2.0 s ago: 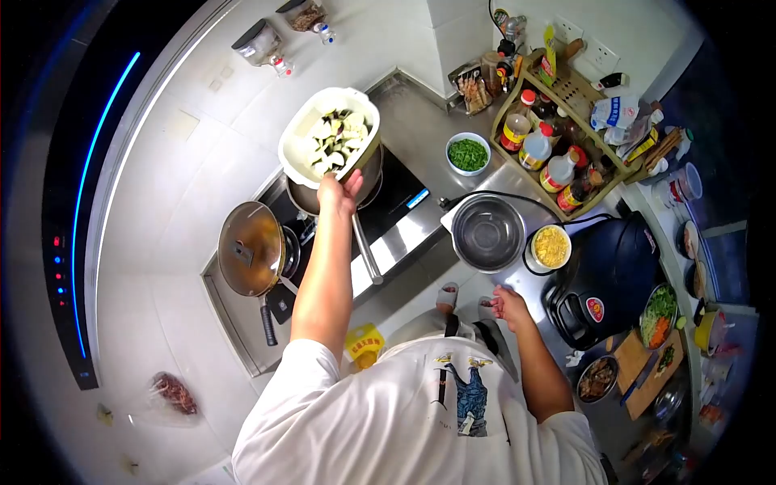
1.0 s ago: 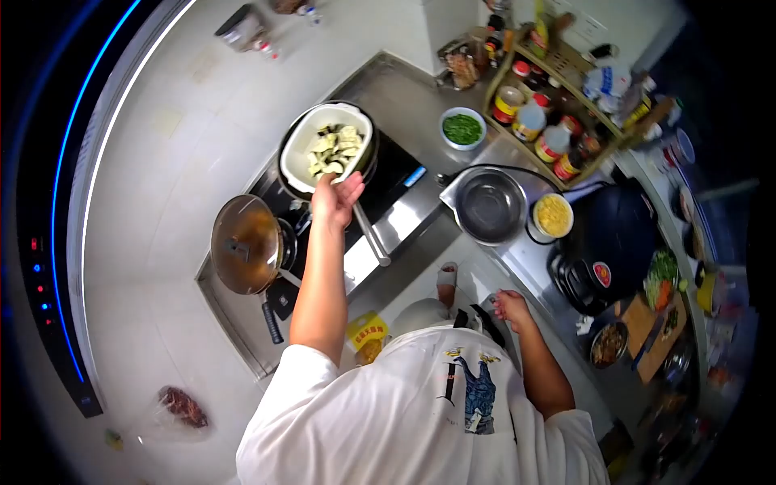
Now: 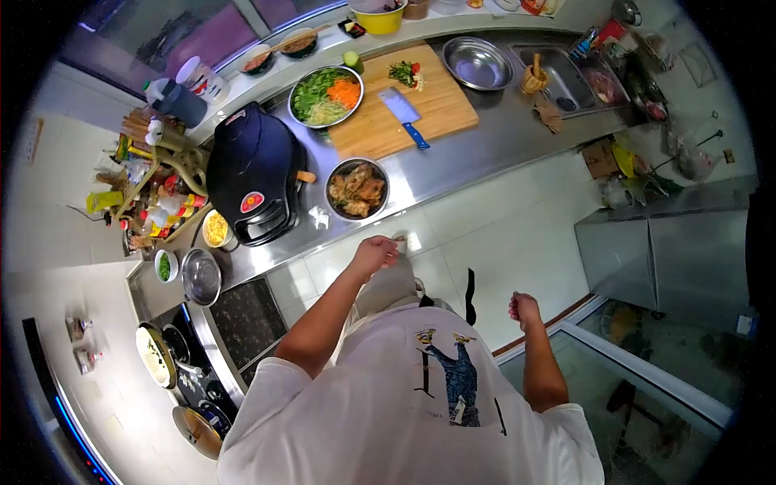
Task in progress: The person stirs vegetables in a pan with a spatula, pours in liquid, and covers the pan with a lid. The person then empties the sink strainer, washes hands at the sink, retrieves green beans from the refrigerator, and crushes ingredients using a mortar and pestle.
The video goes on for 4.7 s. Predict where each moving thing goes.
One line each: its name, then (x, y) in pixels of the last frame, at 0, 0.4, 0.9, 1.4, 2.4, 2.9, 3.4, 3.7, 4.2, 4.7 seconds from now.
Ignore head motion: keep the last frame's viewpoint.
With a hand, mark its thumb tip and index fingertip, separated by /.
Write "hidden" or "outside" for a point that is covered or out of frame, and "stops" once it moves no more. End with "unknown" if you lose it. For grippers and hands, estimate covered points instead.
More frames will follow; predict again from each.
blue-handled cleaver: (403, 113) (403, 113) (403, 113) (396, 110) (418, 115) (416, 109) stops
piece of cooked meat: hidden hidden hidden (338, 188) (339, 181) (339, 178) (338, 193) (339, 193) (332, 197) (330, 201)
left hand: (390, 243)/(395, 247) (428, 204)/(430, 212) (414, 209)/(417, 213) (377, 204)/(373, 209) (356, 184)/(345, 174) (339, 181)/(338, 184) (334, 193)/(337, 192) (337, 192)/(339, 196) (327, 198)/(330, 197) (330, 203)/(332, 203)
right hand: (512, 292)/(511, 298) (504, 246)/(503, 250) (451, 148)/(453, 144) (410, 139)/(416, 126) (438, 135)/(441, 126) (440, 125)/(442, 116) (440, 121)/(442, 110) stops

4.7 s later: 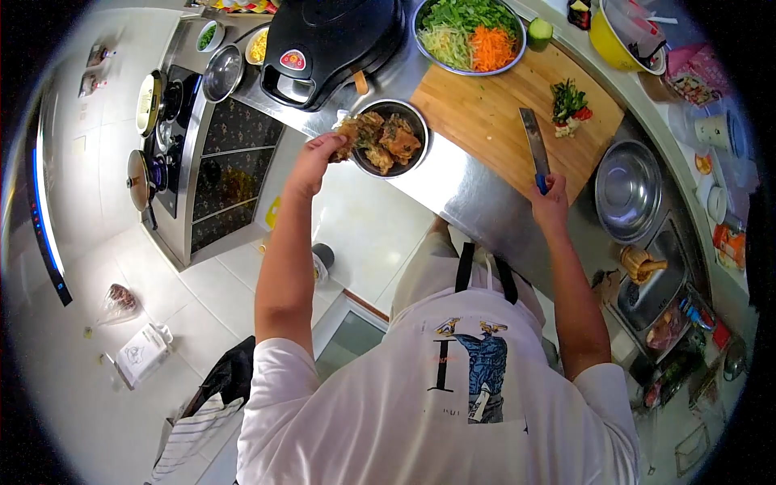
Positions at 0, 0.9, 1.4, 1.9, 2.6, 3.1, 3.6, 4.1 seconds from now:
piece of cooked meat: (348, 133) (370, 130) (376, 125) (376, 125) (376, 125) hidden hidden hidden
left hand: (342, 138)/(347, 137) (349, 141)/(356, 133) (370, 147)/(374, 136) (380, 161)/(378, 142) (433, 181)/(435, 165) (500, 233)/(498, 231) (607, 329)/(608, 321) (605, 332)/(609, 323)
right hand: (533, 183)/(550, 177) (533, 183)/(548, 178) (532, 187)/(548, 181) (535, 189)/(549, 181) (542, 192)/(552, 181) (554, 276)/(559, 271) (629, 313)/(631, 311) (639, 262)/(645, 250)

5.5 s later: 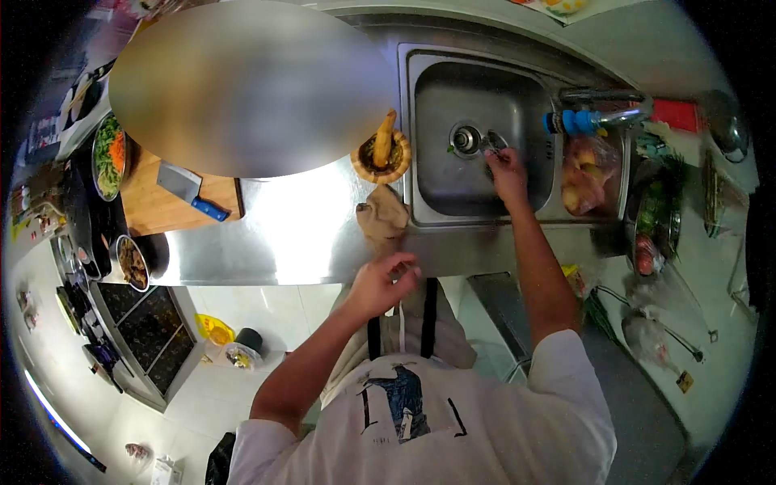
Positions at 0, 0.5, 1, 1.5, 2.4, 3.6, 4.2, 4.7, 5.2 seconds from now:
metal sink strainer: (495, 144) (505, 164) (228, 373) (217, 402) (230, 374) (440, 229) (467, 138) stops
left hand: (416, 274)/(414, 262) (368, 289)/(384, 282) (228, 359)/(227, 353) (277, 356)/(281, 350) (264, 354)/(270, 348) (349, 337)/(347, 326) (452, 256)/(449, 243) (477, 183)/(484, 187) (504, 125)/(490, 113)
right hand: (486, 152)/(496, 156) (508, 177)/(519, 158) (225, 408)/(212, 377) (221, 404)/(213, 402) (233, 375)/(226, 374) (450, 225)/(448, 204) (566, 142)/(562, 133) (578, 129)/(573, 126) (521, 111)/(498, 112)

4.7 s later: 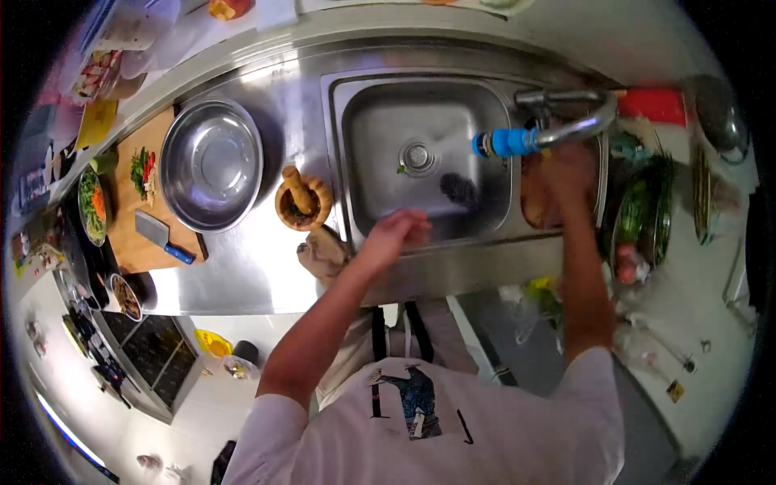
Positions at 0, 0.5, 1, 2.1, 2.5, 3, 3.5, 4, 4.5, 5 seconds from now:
brown dishcloth: (324, 255) (324, 255) (324, 255) (324, 255) (324, 255) (324, 255) (324, 255) (324, 255) (302, 248) (287, 271)
left hand: (412, 215)/(423, 215) (454, 139)/(441, 127) (454, 153)/(446, 140) (444, 111)/(454, 126) (413, 176)/(403, 167) (446, 154)/(446, 151) (431, 176)/(429, 175) (431, 216)/(426, 200) (330, 260)/(314, 241) (309, 292)/(294, 270)
right hand: (533, 139)/(531, 134) (463, 127)/(441, 129) (445, 130)/(421, 137) (455, 121)/(439, 126) (452, 173)/(454, 168) (484, 159)/(482, 155) (532, 148)/(538, 145) (447, 203)/(450, 187) (432, 214)/(435, 200) (406, 214)/(408, 205)

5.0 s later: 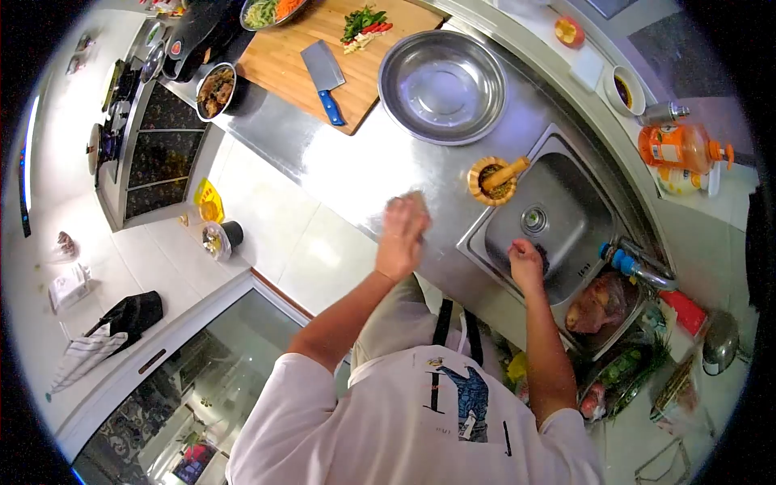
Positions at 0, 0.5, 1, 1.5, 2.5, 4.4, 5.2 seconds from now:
brown dishcloth: (410, 209) (467, 230) (527, 253) (513, 259) (483, 270) (331, 215) hidden
left hand: (414, 238)/(423, 214) (469, 230)/(471, 219) (519, 252)/(529, 229) (567, 268)/(567, 244) (482, 236)/(486, 240) (492, 279)/(522, 265) (456, 373)/(471, 370)
right hand: (511, 248)/(515, 243) (482, 233)/(475, 231) (529, 241)/(513, 232) (579, 250)/(551, 238) (500, 246)/(502, 236) (531, 281)/(554, 280) outside

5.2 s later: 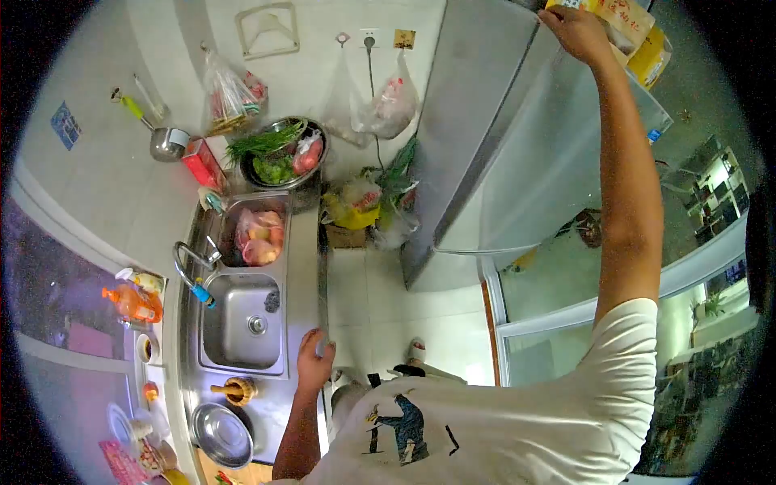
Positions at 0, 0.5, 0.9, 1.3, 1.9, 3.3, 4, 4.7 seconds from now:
gray refrigerator door: (552, 158) (577, 182) (630, 228) (626, 235) (621, 229) (642, 228) (561, 208) (515, 225)
plate of green beans: hidden (534, 93) (534, 93) (524, 89) (517, 92) (569, 173) (373, 283) (299, 371)
left hand: (331, 345)/(324, 334) (410, 305)/(403, 295) (505, 209)/(502, 210) (514, 97)/(515, 106) (504, 97)/(504, 102) (523, 179)/(526, 190) (347, 309)/(357, 312) (322, 388)/(328, 381)
right hand: (547, 16)/(552, 12) (653, 100)/(645, 80) (731, 264)/(730, 250) (736, 295)/(732, 278) (721, 283)/(722, 265) (741, 276)/(740, 263) (655, 89)/(651, 82) (532, 52)/(526, 22)

